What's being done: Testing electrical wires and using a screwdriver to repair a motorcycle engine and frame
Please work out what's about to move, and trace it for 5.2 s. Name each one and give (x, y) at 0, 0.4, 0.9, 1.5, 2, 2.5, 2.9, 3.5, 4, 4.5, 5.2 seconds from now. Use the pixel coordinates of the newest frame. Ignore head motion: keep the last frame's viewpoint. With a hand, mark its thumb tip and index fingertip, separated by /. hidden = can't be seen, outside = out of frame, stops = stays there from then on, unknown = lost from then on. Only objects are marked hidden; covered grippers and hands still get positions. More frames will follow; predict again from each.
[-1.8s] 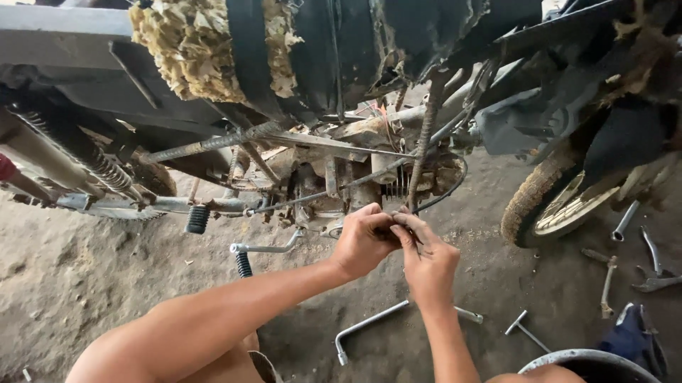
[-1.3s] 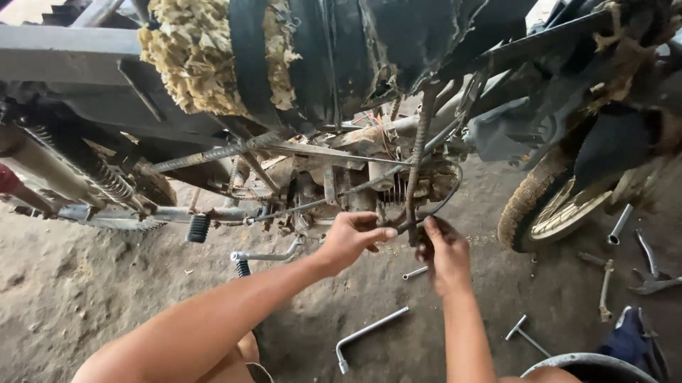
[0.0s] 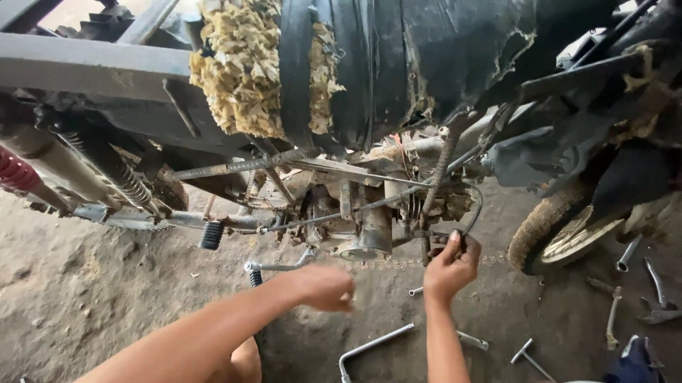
chrome kick-start lever: (276, 267) (275, 268) (269, 274) (305, 281) (309, 280) (301, 266) (276, 271) stops
black spark plug wire with cap: (474, 219) (474, 217) (474, 216) (478, 212) (476, 214) (473, 216) (473, 228) (468, 236) (468, 215) stops
spark plug: hidden hidden hidden hidden hidden hidden hidden (433, 273) (413, 269) (446, 257) (446, 232)
left hand: (349, 310)/(346, 306) (301, 337)/(279, 324) (269, 313)/(262, 314) (313, 328)/(307, 322) (319, 326)/(312, 325) (316, 301)/(302, 299) (408, 268)/(421, 254) (429, 292)/(413, 296) (409, 279)/(405, 276) (445, 264)/(447, 250) (410, 283)/(408, 269)
right hand: (455, 233)/(453, 237) (457, 232)/(456, 236) (455, 233)/(454, 236) (455, 230)/(454, 234) (454, 231)/(453, 234) (456, 234)/(448, 242) (464, 241)/(453, 252) (446, 251)/(444, 251) (463, 250)/(455, 255) (456, 255)/(452, 257) (448, 228)/(450, 228)

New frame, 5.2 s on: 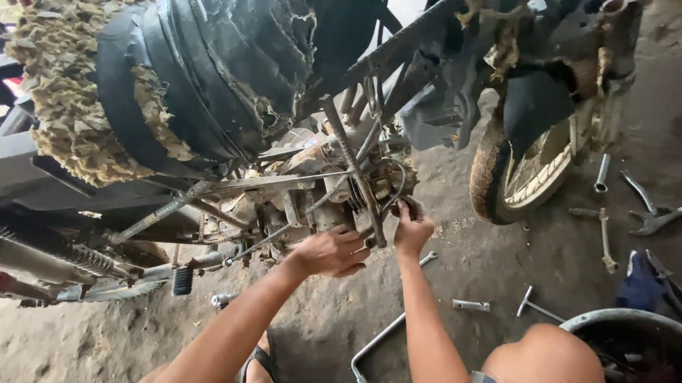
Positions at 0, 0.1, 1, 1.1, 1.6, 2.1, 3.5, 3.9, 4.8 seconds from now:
short tubular socket: (471, 305) (471, 305) (471, 305) (471, 305) (471, 305) (471, 305) (424, 215) (413, 208) (404, 207)
right hand: (400, 204)/(402, 203) (398, 203)/(401, 202) (388, 197)/(393, 199) (391, 199)/(395, 200) (390, 194)/(391, 204) (391, 193)/(395, 202) (436, 219)/(432, 226) (410, 211)/(412, 208) (408, 205)/(408, 213)

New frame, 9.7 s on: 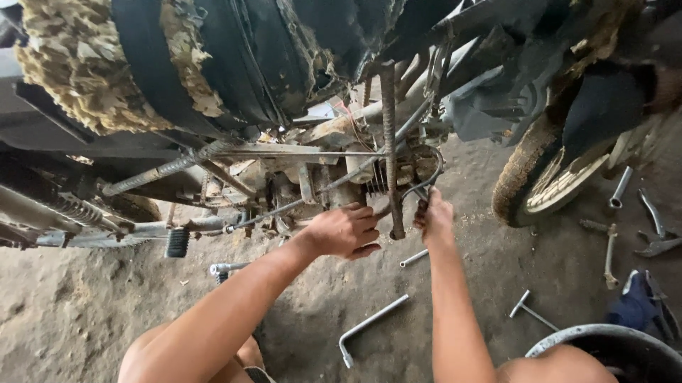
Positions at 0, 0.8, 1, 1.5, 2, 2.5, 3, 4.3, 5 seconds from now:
small combination wrench: (416, 257) (416, 257) (416, 257) (426, 249) (433, 218) (415, 210) (421, 209) stops
right hand: (435, 187)/(427, 207) (454, 191)/(429, 197) (432, 230)/(436, 244) (417, 261)/(417, 266) (431, 219)/(427, 219) (411, 213)/(408, 215) (415, 207)/(413, 211) (437, 191)/(433, 199) (438, 193)/(431, 196)

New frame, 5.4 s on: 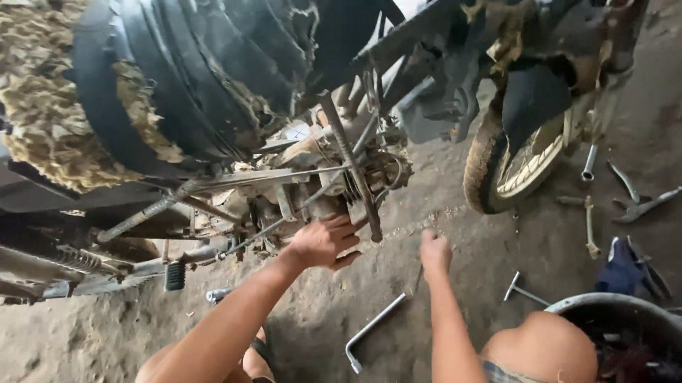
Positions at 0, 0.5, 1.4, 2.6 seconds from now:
black spark plug wire with cap: (395, 183) (391, 196) (398, 179) (401, 176)
small combination wrench: (419, 279) (411, 311) stops
right hand: (427, 226)/(430, 233) (393, 219)/(389, 223) (390, 195)/(394, 189) (420, 230)/(422, 225)

